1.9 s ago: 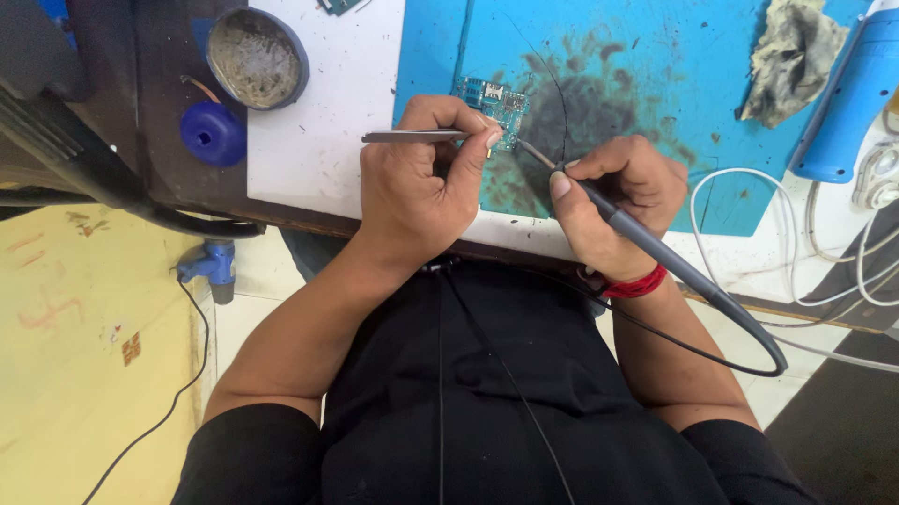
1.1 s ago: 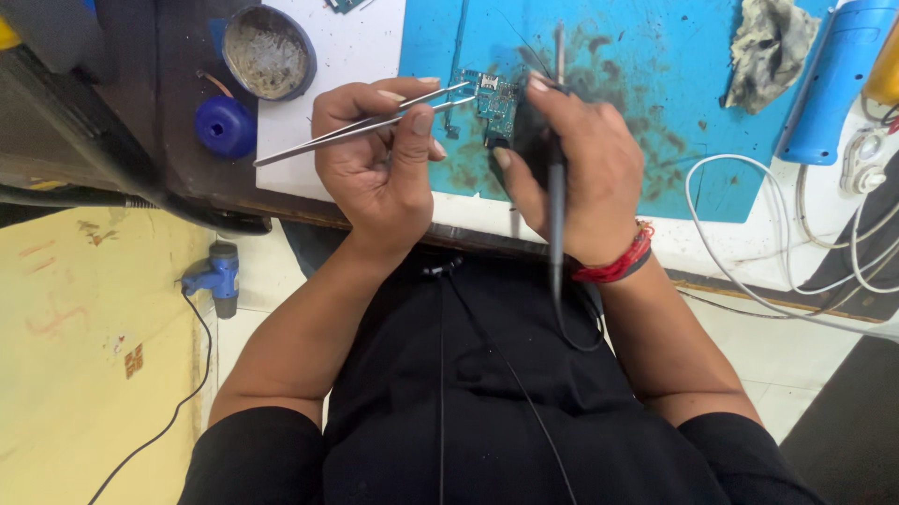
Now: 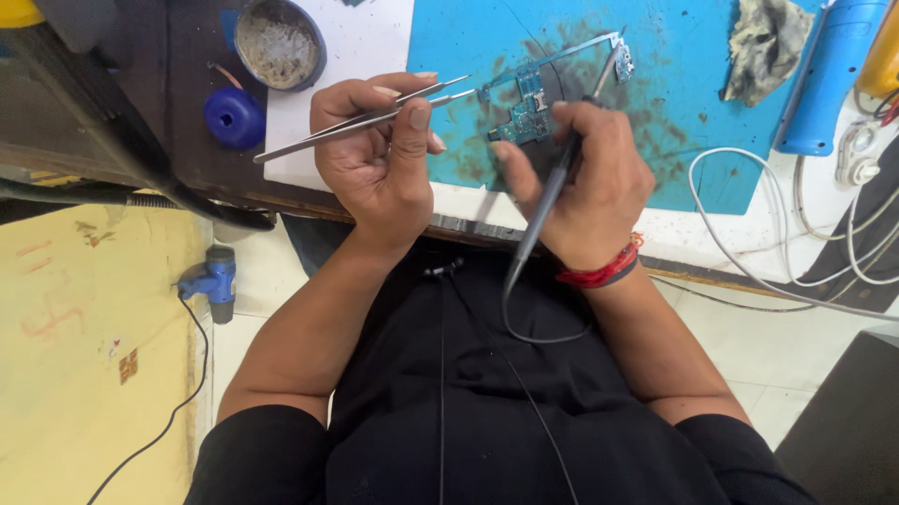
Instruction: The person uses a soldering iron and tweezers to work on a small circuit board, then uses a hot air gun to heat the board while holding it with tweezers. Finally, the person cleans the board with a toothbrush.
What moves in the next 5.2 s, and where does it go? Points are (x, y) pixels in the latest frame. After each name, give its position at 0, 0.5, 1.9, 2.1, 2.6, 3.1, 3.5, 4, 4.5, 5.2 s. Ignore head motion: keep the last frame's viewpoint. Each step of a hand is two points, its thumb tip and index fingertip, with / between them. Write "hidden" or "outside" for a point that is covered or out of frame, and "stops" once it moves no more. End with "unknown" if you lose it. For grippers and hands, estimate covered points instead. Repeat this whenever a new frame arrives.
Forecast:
grey soldering iron: (556, 180) (579, 134) (592, 188) stops
metal tweezers: (365, 123) (368, 119) (417, 97) stops
teal circuit board with long arm: (528, 108) (522, 107) (525, 81) stops
left hand: (421, 107)/(386, 94) (426, 105)/(389, 92) (479, 88)/(458, 87) (480, 89)/(460, 88) (481, 91)/(461, 90) (481, 93)/(464, 91) (483, 91)/(463, 90) (481, 91)/(461, 90) (481, 91)/(464, 90) (483, 91)/(466, 96)
right hand: (504, 144)/(564, 107) (528, 139)/(564, 65) (529, 151)/(552, 147) stops

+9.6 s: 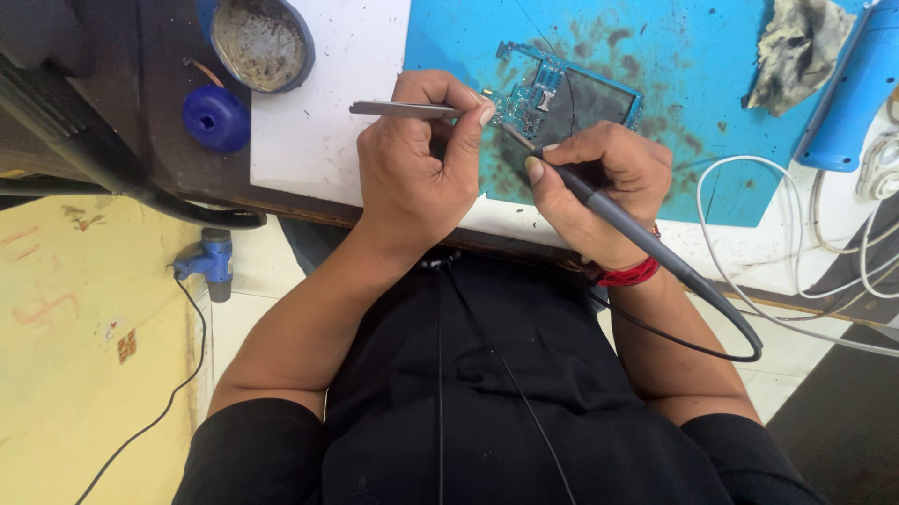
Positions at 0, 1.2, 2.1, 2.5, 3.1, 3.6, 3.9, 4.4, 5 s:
grey soldering iron: (600, 205) (731, 200) (612, 172) (614, 195) (617, 172) (565, 174) (564, 175) (643, 179) (641, 189)
metal tweezers: (419, 111) (396, 115) (405, 140) (507, 153) (372, 184) (411, 225) (406, 232) (425, 152) (434, 113)
teal circuit board with long arm: (532, 94) (532, 94) (527, 159) (525, 146) (522, 127) (511, 109) (515, 109) (526, 104) (524, 92)
left hand: (487, 104)/(466, 103) (461, 108)/(438, 97) (445, 136)/(454, 146) (521, 155)/(507, 150) (443, 163)/(412, 199) (452, 207)/(444, 154) (449, 188)/(433, 152) (498, 119)/(498, 94) (501, 90)/(496, 73)
right hand: (536, 162)/(557, 159) (694, 129)/(702, 140) (609, 136)/(604, 117) (593, 150)/(595, 142) (564, 111)/(589, 94) (516, 138)/(551, 96) (503, 160)/(552, 92) (602, 125)/(630, 86) (580, 131)/(599, 139)

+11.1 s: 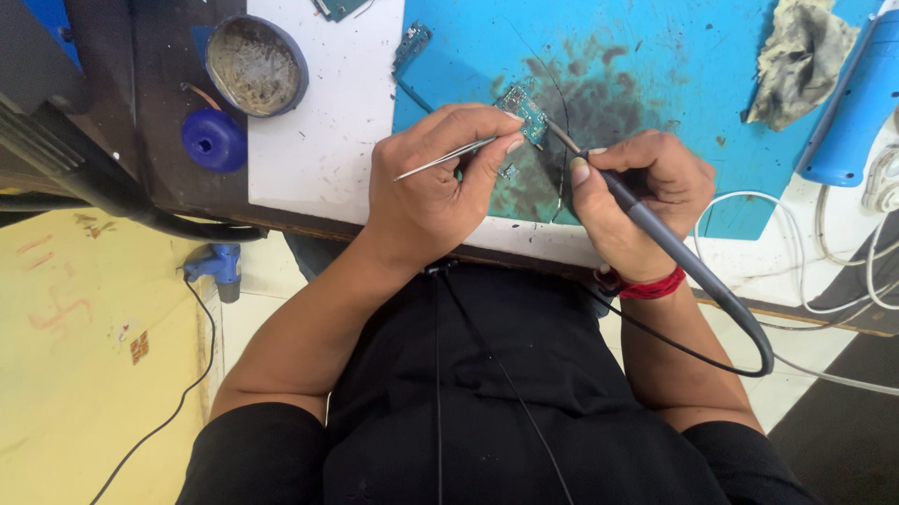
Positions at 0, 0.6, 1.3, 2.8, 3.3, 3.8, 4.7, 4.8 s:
grey soldering iron: (642, 216) (641, 216) (664, 216) hidden hidden hidden hidden hidden
metal tweezers: (455, 154) (457, 154) (457, 150) (292, 335) (343, 335) (380, 278) (706, 163) (664, 141)
teal circuit board with long arm: (520, 114) (520, 114) (523, 114) (465, 229) (465, 229) (486, 182) (515, 118) (518, 114)
left hand: (516, 136)/(511, 121) (517, 136)/(512, 122) (516, 133)/(511, 122) (351, 328)/(346, 285) (420, 326)/(405, 301) (461, 271)/(443, 256) (510, 166)/(487, 109) (510, 166)/(491, 109)
right hand: (581, 160)/(601, 166) (582, 160)/(599, 165) (608, 156)/(624, 160) unknown

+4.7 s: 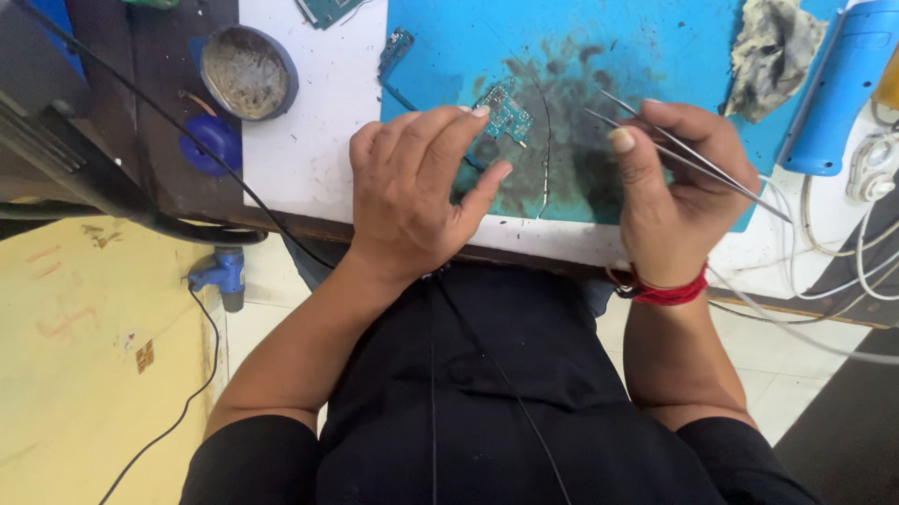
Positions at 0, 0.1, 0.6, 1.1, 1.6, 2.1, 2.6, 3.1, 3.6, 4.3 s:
metal tweezers: (688, 159) (647, 139) (599, 122) (599, 123) (622, 141) (608, 181) (604, 181) stops
teal circuit board with long arm: (501, 116) (504, 113) (491, 101) (490, 103) (487, 106) (489, 109) (489, 108) (488, 108) (492, 102) (491, 99)
left hand: (503, 168)/(478, 114) (503, 168)/(482, 113) (503, 166)/(481, 113) (502, 167)/(483, 116) (502, 169)/(482, 119) (495, 172)/(490, 137) (497, 171)/(489, 140) (497, 171)/(489, 137) (503, 156)/(500, 125) (497, 149)/(500, 123)
right hand: (620, 128)/(646, 114) (598, 128)/(622, 100) (561, 99)/(576, 77) (560, 97)/(574, 74) (578, 116)/(585, 101) (566, 158)/(574, 141) (561, 159)/(569, 143) stops

